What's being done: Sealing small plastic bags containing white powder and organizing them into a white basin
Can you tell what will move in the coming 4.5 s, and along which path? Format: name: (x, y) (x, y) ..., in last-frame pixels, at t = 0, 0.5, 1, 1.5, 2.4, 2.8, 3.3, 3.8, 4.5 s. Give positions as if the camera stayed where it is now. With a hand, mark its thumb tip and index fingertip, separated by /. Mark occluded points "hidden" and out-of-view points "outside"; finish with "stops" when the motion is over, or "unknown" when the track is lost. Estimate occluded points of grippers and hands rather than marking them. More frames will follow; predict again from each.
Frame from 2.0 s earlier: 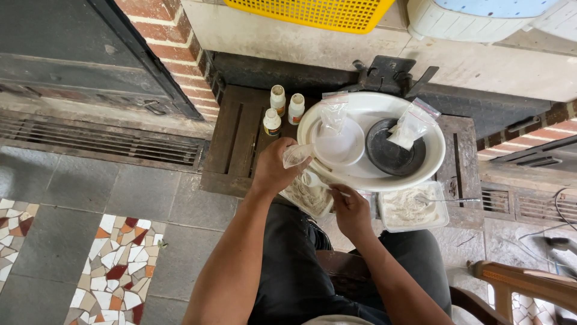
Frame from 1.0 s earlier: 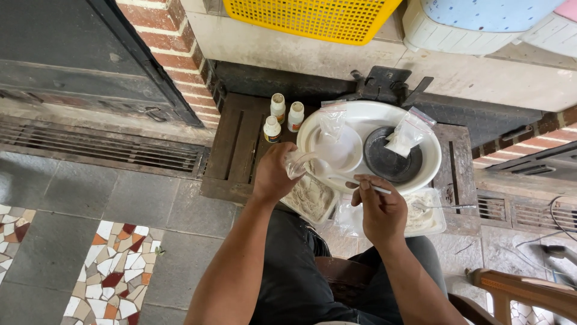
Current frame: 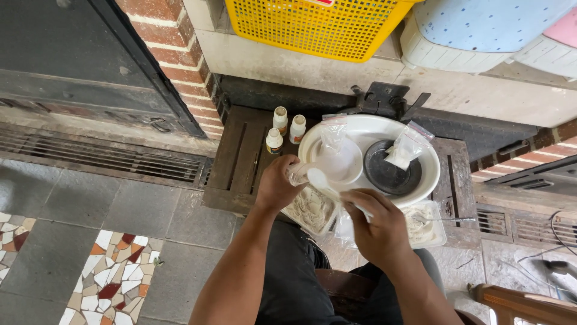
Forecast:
small clear zip bag with white powder: (298, 173) (297, 172) (298, 171) (301, 174) (315, 182) (318, 182) (311, 181) (315, 185) (314, 176)
white plastic spoon: (338, 196) (324, 215) (323, 187) (326, 213) stops
left hand: (307, 183)/(299, 164) (305, 179)/(296, 160) (308, 179)/(299, 161) (307, 181)/(305, 172) (312, 201)/(318, 165) (319, 190)/(314, 177) (312, 197)/(302, 176) (332, 206)/(308, 162) (322, 192)/(328, 168)
right hand: (347, 202)/(342, 197) (329, 217)/(328, 213) (319, 192)/(317, 178) (311, 175)/(308, 175) (325, 181)/(323, 182) (316, 192)/(321, 181) (321, 171)/(324, 170) (326, 176)/(327, 179) (314, 181)/(314, 173)

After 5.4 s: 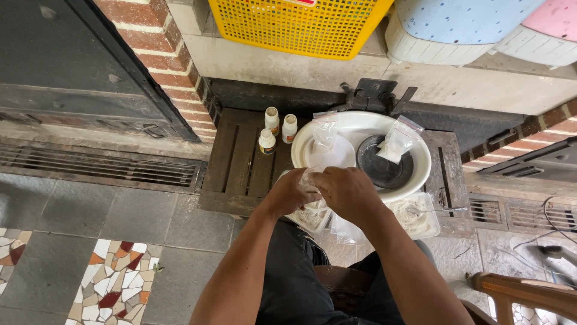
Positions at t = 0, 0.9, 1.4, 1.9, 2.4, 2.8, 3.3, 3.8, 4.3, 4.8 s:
small clear zip bag with white powder: (309, 181) (304, 176) (299, 171) (297, 169) (294, 169) (293, 169) (294, 170) (295, 172) (292, 168) (290, 169)
white plastic spoon: (317, 209) (317, 209) (317, 209) (323, 206) (326, 197) (321, 198) (319, 194) (323, 198) (325, 194) (330, 184)
left hand: (322, 198)/(320, 177) (310, 184)/(308, 165) (307, 178)/(301, 160) (313, 179)/(301, 159) (310, 177)/(298, 158) (311, 178)/(298, 159) (310, 181)/(299, 160) (311, 183)/(301, 160) (308, 182)/(295, 157) (308, 181)/(294, 156)
right hand: (321, 182)/(318, 189) (315, 196)/(309, 186) (344, 205)/(360, 177) (328, 208)/(328, 202) (334, 198)/(331, 196) (327, 199)/(324, 196) (323, 197)/(321, 194) (325, 202)/(324, 199) (329, 197)/(326, 195) (338, 190)/(333, 189)

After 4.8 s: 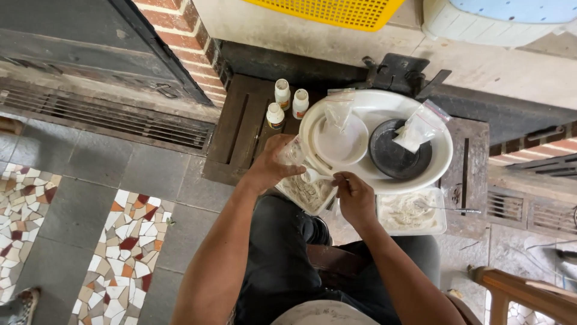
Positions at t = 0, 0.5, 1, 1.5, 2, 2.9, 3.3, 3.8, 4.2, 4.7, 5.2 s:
white plastic spoon: (327, 178) (324, 183) (344, 189) (346, 172) (330, 176) (325, 184) (325, 185) (324, 187) (324, 186) (327, 187) (357, 184)
right hand: (341, 178)/(335, 177) (331, 183)/(328, 181) (363, 186)/(356, 187) (377, 172)/(366, 172) (344, 183)/(338, 181) (333, 187)/(331, 184) (329, 188)/(329, 185) (330, 188)/(328, 185) (333, 186)/(330, 185) (340, 188)/(335, 186) (389, 184)/(377, 184)

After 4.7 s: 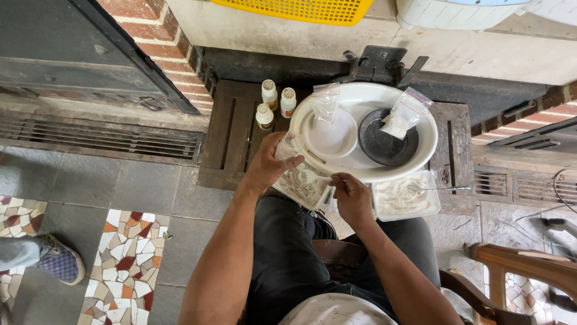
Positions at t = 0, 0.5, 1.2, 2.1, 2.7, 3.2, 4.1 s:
small clear zip bag with white powder: (287, 147) (288, 148) (292, 153) (286, 147) (287, 148) (287, 148) (275, 138)
white plastic spoon: (325, 179) (354, 170) (319, 165) (331, 183) (333, 183) (351, 171) (336, 176)
left hand: (302, 156)/(291, 137) (304, 157)/(292, 135) (309, 166)/(297, 140) (302, 155)/(287, 132) (302, 156)/(288, 133) (303, 159)/(289, 134) (294, 149)/(275, 128)
right hand: (337, 178)/(332, 177) (385, 167)/(373, 169) (330, 167)/(325, 164) (332, 189)/(333, 187) (339, 185)/(337, 184) (379, 170)/(369, 171) (349, 180)/(344, 182)

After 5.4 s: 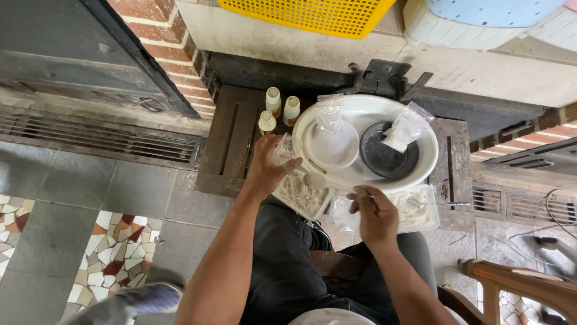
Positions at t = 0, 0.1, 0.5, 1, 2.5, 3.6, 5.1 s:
small clear zip bag with white powder: (285, 150) (287, 153) (298, 159) (296, 159) (284, 150) (286, 151) (289, 160)
white plastic spoon: (341, 189) (351, 185) (344, 165) (331, 171) (314, 186) (323, 188) (332, 170)
left hand: (298, 158)/(282, 137) (302, 161)/(287, 138) (310, 171)/(299, 145) (312, 172)/(299, 146) (297, 158)/(281, 137) (298, 158)/(282, 138) (304, 170)/(292, 145)
right hand: (363, 191)/(355, 188) (379, 188)/(369, 187) (373, 169)/(366, 168) (348, 178)/(342, 177) (317, 192)/(315, 189) (327, 196)/(325, 193) (347, 180)/(343, 181)

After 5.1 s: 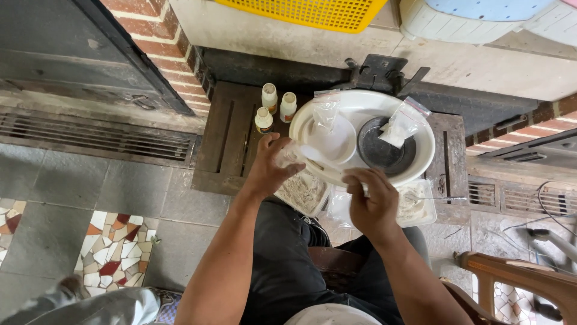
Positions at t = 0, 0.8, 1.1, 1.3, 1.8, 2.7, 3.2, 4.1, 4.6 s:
small clear zip bag with white powder: (288, 156) (286, 151) (285, 152) (286, 152) (288, 156) (290, 151) (310, 155) (314, 159) (321, 166)
white plastic spoon: (332, 165) (325, 185) (340, 185) (353, 174) (313, 165) (312, 194) stops
left hand: (303, 166)/(291, 141) (300, 161)/(284, 139) (300, 162)/(285, 139) (301, 163)/(286, 139) (303, 167)/(291, 141) (308, 164)/(293, 136) (307, 179)/(296, 154) (310, 169)/(306, 148) (317, 179)/(314, 161)
right hand: (347, 176)/(342, 176) (337, 189)/(331, 187) (360, 186)/(351, 185) (383, 176)/(372, 176) (327, 171)/(323, 169) (299, 159)/(300, 148) (333, 140)/(330, 143) (337, 164)/(333, 166) (335, 161)/(333, 162)

